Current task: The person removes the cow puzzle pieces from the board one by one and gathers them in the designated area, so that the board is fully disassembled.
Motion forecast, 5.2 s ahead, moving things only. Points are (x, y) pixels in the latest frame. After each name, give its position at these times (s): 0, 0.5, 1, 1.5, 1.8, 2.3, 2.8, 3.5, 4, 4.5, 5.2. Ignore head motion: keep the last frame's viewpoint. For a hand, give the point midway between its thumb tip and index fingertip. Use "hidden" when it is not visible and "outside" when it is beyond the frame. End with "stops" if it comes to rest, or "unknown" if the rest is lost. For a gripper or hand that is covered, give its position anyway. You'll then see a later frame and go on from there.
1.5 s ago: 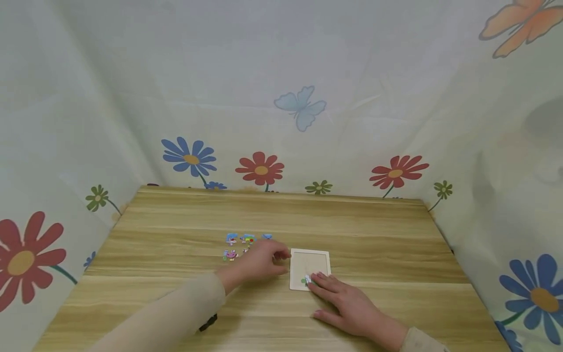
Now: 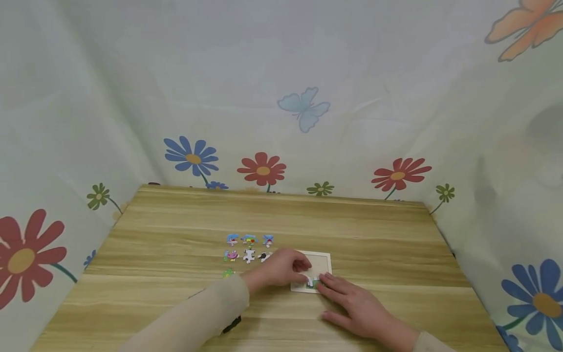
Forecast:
puzzle piece with cow front legs and grass: (311, 284) (311, 284) (315, 283) (315, 284) (314, 285) (315, 284) (313, 281) (286, 273) (258, 275) (250, 277) (249, 277)
left hand: (303, 271) (306, 272) (310, 279) (310, 278) (311, 277) (307, 275) (305, 271) (280, 263) (253, 265) (245, 266) (246, 266)

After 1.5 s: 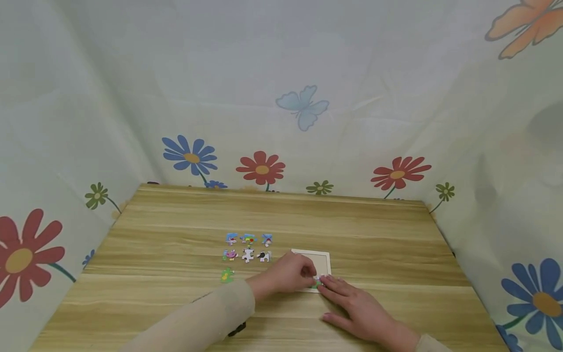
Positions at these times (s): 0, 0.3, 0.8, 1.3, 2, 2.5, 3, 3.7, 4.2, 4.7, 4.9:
puzzle piece with cow front legs and grass: (314, 284) (313, 284) (313, 284) (312, 281) (285, 272) (256, 275) (248, 277) stops
left hand: (309, 277) (310, 276) (306, 274) (304, 271) (279, 263) (252, 264) (243, 265) (245, 265) (268, 260) (296, 270) (300, 272)

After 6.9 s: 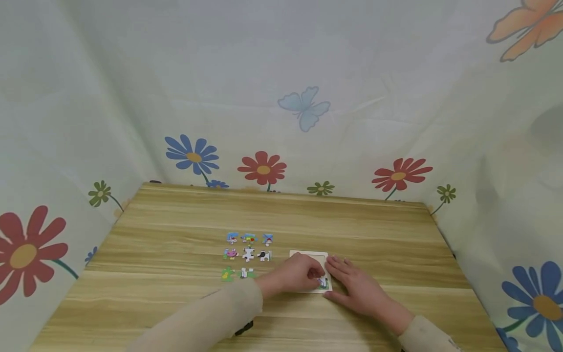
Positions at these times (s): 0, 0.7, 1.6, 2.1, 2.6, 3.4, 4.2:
corner puzzle piece with cow hind legs: (323, 283) (323, 281) (323, 281) (321, 282) (317, 279) (285, 270) (264, 272)
left hand: (314, 276) (317, 276) (319, 274) (318, 270) (314, 268) (283, 258) (264, 259)

